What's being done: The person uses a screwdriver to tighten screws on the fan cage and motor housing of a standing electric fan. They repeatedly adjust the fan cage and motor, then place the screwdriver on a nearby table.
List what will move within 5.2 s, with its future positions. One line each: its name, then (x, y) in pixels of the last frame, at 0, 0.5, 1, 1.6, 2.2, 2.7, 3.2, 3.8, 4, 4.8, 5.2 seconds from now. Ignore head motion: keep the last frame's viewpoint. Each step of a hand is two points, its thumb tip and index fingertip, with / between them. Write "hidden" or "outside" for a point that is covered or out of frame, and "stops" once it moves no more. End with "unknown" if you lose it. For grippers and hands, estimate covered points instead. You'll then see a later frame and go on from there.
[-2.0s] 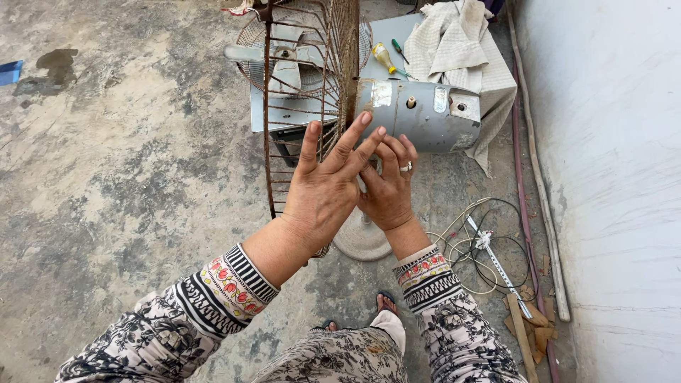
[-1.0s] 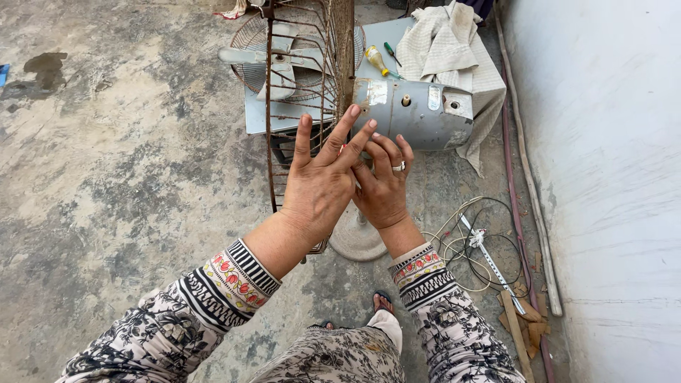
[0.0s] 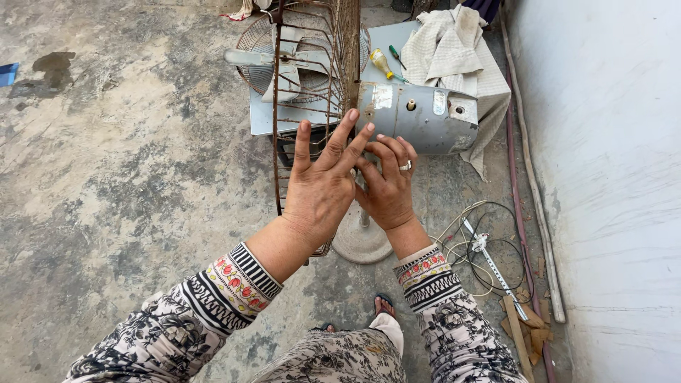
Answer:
screwdriver with red, white and black handle: hidden (344, 157) (345, 155) (348, 153) (347, 152) (347, 154) (355, 175) (356, 175) (354, 177) (346, 161) (351, 171)
right hand: (341, 171)/(353, 157) (343, 177)/(351, 156) (344, 179)/(353, 158) (348, 178)/(352, 157) (349, 176)/(352, 160) (345, 179)/(353, 162) (347, 176)/(352, 161) (344, 177)/(357, 165) (345, 185)/(352, 166) (345, 183)/(355, 159) (343, 176)/(355, 164)

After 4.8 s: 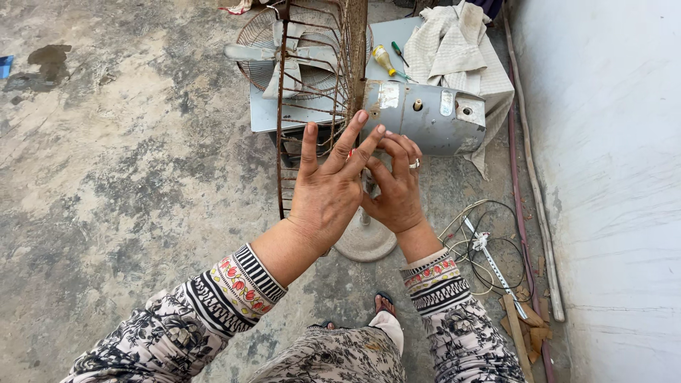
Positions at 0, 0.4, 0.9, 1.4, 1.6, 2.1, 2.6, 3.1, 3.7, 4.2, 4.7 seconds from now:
screwdriver with red, white and black handle: (352, 157) (358, 168) (349, 157) (355, 153) (363, 171) (354, 153) (362, 180) (362, 178) (353, 158) (364, 193) hidden
left hand: (344, 185)/(348, 164) (344, 188)/(345, 174) (343, 187)/(347, 172) (345, 187)/(349, 168) (347, 184)/(348, 170) (345, 187)/(346, 172) (347, 189)/(348, 182) (349, 189)/(348, 178) stops
right hand: (352, 180)/(361, 156) (349, 173)/(361, 160) (353, 178)/(354, 152) (358, 176)/(358, 156) (355, 168)/(362, 157) (355, 174)/(361, 156) (359, 184)/(358, 161) (361, 184)/(355, 162) (361, 186)/(354, 168) (349, 183)/(353, 170) (352, 184)/(356, 178)

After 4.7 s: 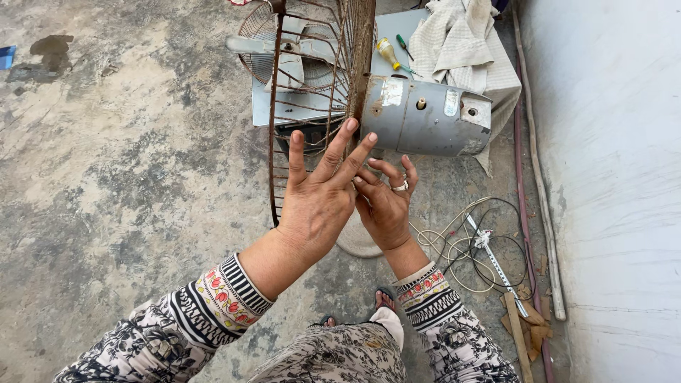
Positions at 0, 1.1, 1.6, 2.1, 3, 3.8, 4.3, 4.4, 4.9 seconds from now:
screwdriver with red, white and black handle: hidden hidden hidden (351, 159) (353, 185) (351, 169) (357, 191) (359, 191) (366, 186)
standing fan with rusty cage and grey motor: (381, 109) (381, 109) (381, 109) (381, 109) (381, 109) (381, 123) (383, 132) (387, 134) (395, 143)
left hand: (338, 197)/(347, 176) (339, 196)/(348, 176) (339, 197)/(347, 175) (345, 198)/(349, 174) (337, 196)/(341, 182) (340, 203)/(346, 184) (342, 202)/(345, 188) (342, 202)/(349, 183) (357, 199)/(356, 185)
right hand: (350, 185)/(354, 180) (348, 183)/(352, 175) (348, 183)/(351, 173) (351, 184)/(353, 167) (352, 179)/(354, 167) (354, 185)/(356, 175) (352, 193)/(354, 173) (355, 190)/(357, 175) (359, 194)/(369, 178)

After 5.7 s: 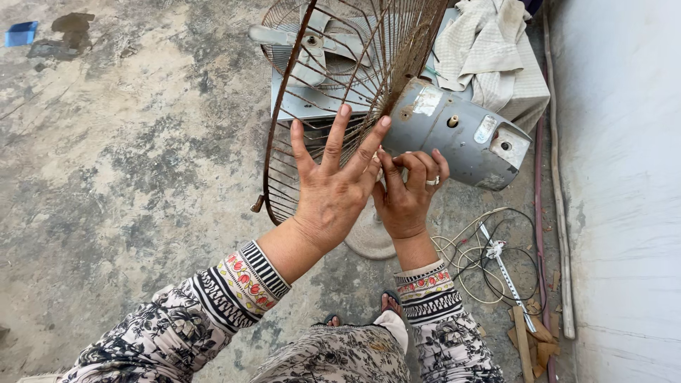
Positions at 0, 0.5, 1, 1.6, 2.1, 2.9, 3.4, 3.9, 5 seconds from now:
screwdriver with red, white and black handle: (378, 165) (381, 154) (378, 158) (353, 147) (376, 143) (402, 124) (408, 108) (393, 90) (360, 106)
standing fan with rusty cage and grey motor: (410, 115) (417, 113) (210, 328) stops
left hand: (367, 175)/(371, 157) (367, 169)/(376, 144) (370, 159)/(370, 143) (367, 160)/(368, 145) (368, 144)/(367, 131) (399, 127)/(393, 111) (411, 110)/(403, 103) (395, 91)/(386, 85) (366, 108)/(357, 105)
right hand: (368, 168)/(381, 152) (372, 168)/(380, 149) (366, 165)/(377, 140) (369, 159)/(370, 139) (368, 154)/(371, 125) (392, 138)/(387, 108) (409, 127)/(400, 96) (392, 105)/(385, 81) (372, 144)/(366, 139)

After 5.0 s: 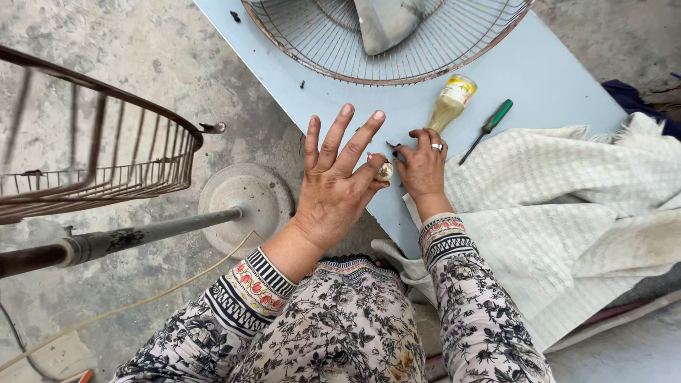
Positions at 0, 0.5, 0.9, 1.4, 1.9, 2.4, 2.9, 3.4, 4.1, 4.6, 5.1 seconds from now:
screwdriver with red, white and black handle: (381, 169) (382, 166) (377, 173) (285, 230) outside outside outside outside outside outside outside
small dark screw: hidden hidden (399, 151) (316, 167) outside outside outside outside outside outside outside
left hand: (385, 180)/(377, 165) (385, 181)/(379, 164) (380, 190)/(377, 169) (298, 248)/(273, 225) outside outside outside outside outside outside outside
right hand: (397, 163)/(397, 151) (401, 163)/(404, 158) (400, 154)/(405, 147) (322, 171)/(324, 159) outside outside outside outside outside outside outside

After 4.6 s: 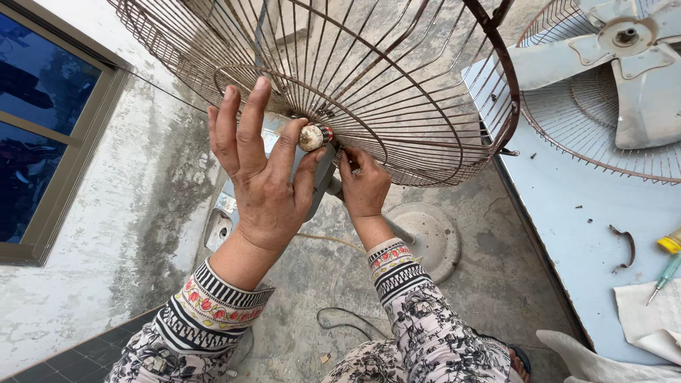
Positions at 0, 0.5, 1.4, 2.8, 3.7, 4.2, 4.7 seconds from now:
left hand: (322, 149)/(306, 128) (322, 153)/(305, 132) (326, 157)/(310, 132) (320, 160)/(304, 130) (316, 160)/(298, 132) stops
right hand: (343, 154)/(348, 150) (337, 149)/(344, 145) (347, 153)/(349, 147) (362, 147)/(362, 150) (367, 148)/(367, 149) stops

